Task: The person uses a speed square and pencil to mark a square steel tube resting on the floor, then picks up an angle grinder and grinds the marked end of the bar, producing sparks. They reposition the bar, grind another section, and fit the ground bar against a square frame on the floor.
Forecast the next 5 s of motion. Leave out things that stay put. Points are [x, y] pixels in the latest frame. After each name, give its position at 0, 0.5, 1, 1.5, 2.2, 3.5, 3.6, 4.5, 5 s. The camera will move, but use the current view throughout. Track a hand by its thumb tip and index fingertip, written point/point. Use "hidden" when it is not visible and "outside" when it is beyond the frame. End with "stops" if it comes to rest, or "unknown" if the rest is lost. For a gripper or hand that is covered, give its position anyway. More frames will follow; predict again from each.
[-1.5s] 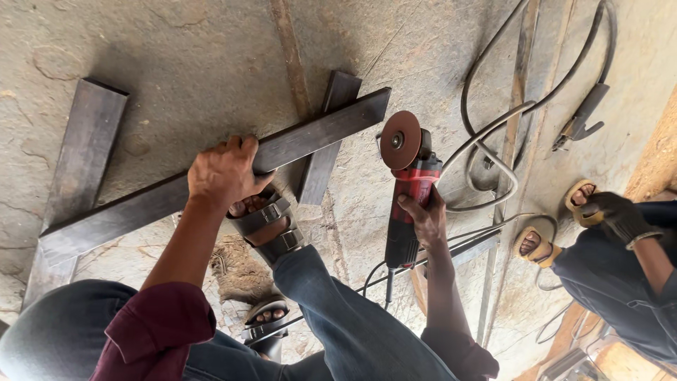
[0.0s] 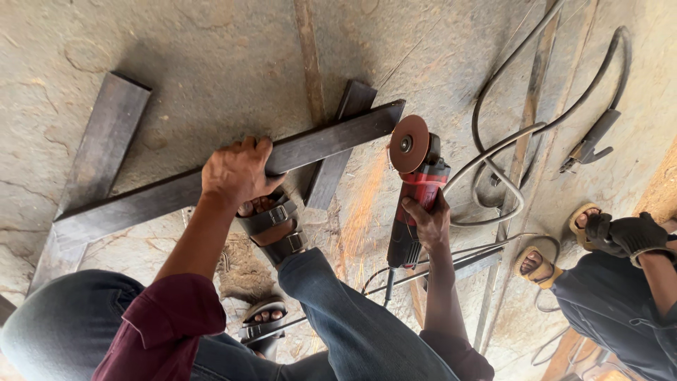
red and black angle grinder: [417, 190] [418, 184] [417, 182] [418, 175] [420, 169] [413, 187] [413, 189] [424, 169] [431, 159]
right hand: [406, 201]/[413, 190] [405, 190]/[414, 178] [402, 187]/[413, 176] [402, 179]/[415, 170] [405, 171]/[416, 162] [399, 196]/[408, 186] [399, 196]/[409, 185] [408, 169]/[415, 161] [413, 163]/[420, 155]

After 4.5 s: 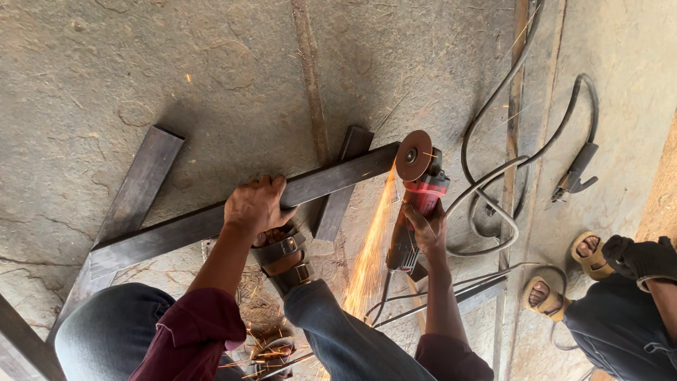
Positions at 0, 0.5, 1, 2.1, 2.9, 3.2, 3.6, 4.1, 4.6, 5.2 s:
right hand: [404, 202]/[410, 194] [408, 196]/[414, 189] [404, 207]/[403, 197] [401, 215]/[404, 208] [400, 206]/[403, 194] [400, 200]/[413, 187] [401, 198]/[408, 187] [397, 206]/[398, 194] [394, 213]/[409, 198] [393, 213]/[404, 201]

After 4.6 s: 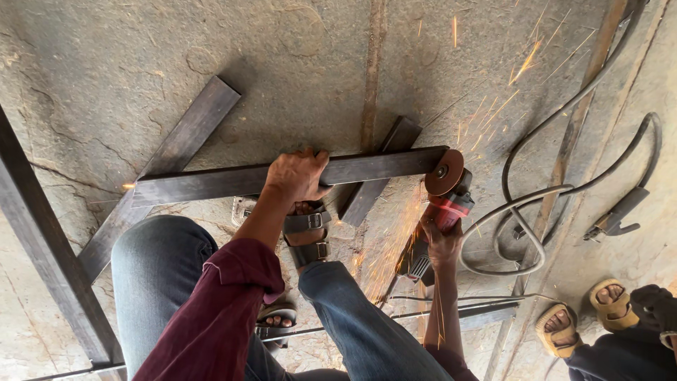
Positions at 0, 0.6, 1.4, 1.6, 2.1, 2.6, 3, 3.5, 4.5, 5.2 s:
red and black angle grinder: [441, 212] [441, 213] [442, 214] [445, 207] [447, 204] [439, 215] [447, 205] [448, 206] [451, 205] [453, 199]
right hand: [423, 216]/[441, 205] [421, 216]/[435, 207] [425, 217]/[439, 208] [429, 208]/[441, 198] [425, 204]/[437, 194] [419, 218]/[436, 204] [432, 205]/[444, 196] [431, 204]/[445, 192] [430, 204]/[440, 190] [440, 200]/[451, 189]

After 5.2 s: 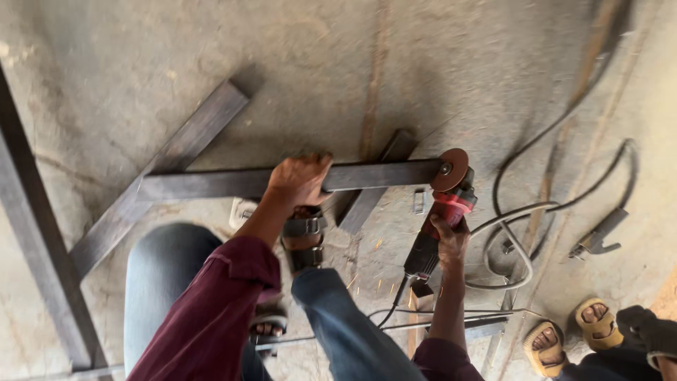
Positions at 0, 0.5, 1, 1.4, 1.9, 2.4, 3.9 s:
red and black angle grinder: [444, 212] [463, 235] [446, 207] [439, 231] [435, 246] [423, 242] [463, 223]
long mitre-cut steel tube: [292, 180] [264, 154] [263, 153] [266, 158] [271, 170] [272, 173] [279, 143]
left hand: [327, 198]/[322, 161] [331, 155]/[306, 143] [323, 160]/[305, 138] [317, 166]/[305, 143] [310, 174]/[309, 154] [303, 185]/[308, 167] [410, 291]/[415, 236]
right hand: [433, 212]/[443, 202] [444, 235]/[478, 233] [429, 217]/[477, 196] [421, 236]/[450, 227] [427, 249]/[430, 242] [406, 244]/[430, 244] [469, 226]/[447, 216]

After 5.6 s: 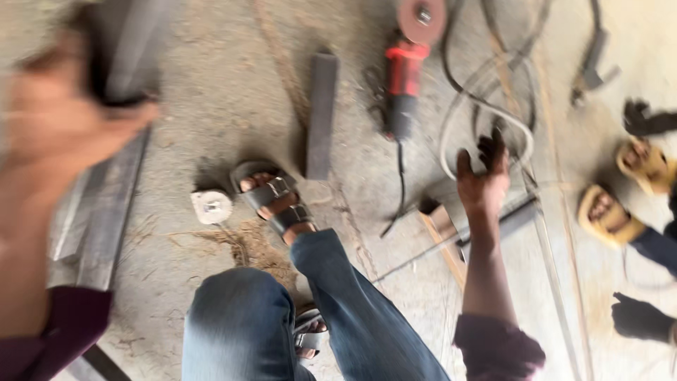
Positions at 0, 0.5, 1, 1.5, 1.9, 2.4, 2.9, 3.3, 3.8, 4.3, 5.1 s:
long mitre-cut steel tube: [122, 69] [295, 186] outside [475, 327] [422, 312] [423, 297] [426, 303] stops
right hand: [461, 151]/[494, 126] outside outside outside [410, 380]/[446, 376] [417, 362]/[436, 354] [427, 356]/[442, 350] [431, 355]/[445, 350] [431, 351]/[444, 347] [431, 350]/[443, 345] [434, 355]/[447, 352]

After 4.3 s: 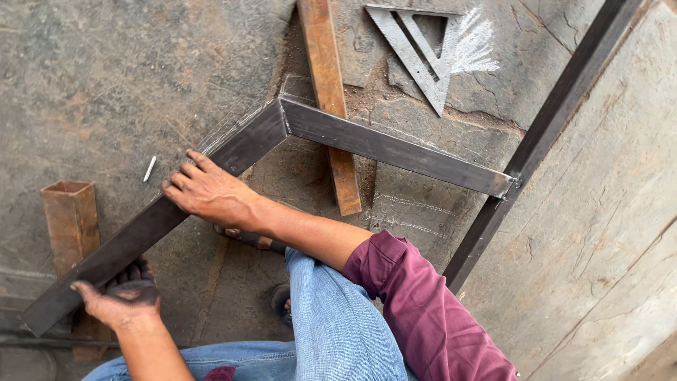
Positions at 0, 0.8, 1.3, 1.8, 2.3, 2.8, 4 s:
long mitre-cut steel tube: [159, 217] [159, 217] [154, 219] [158, 227] [172, 235] [194, 169] [94, 98]
left hand: [61, 283]/[96, 248] [57, 287]/[88, 253] [59, 286]/[86, 255] [101, 289]/[114, 287] [118, 301]/[80, 271] [170, 192]/[151, 163] [58, 233]/outside
right hand: [184, 196]/[165, 184] [185, 193]/[164, 178] [196, 198]/[164, 179] [205, 210]/[180, 189] [221, 212]/[192, 191] [253, 148]/[208, 124] outside

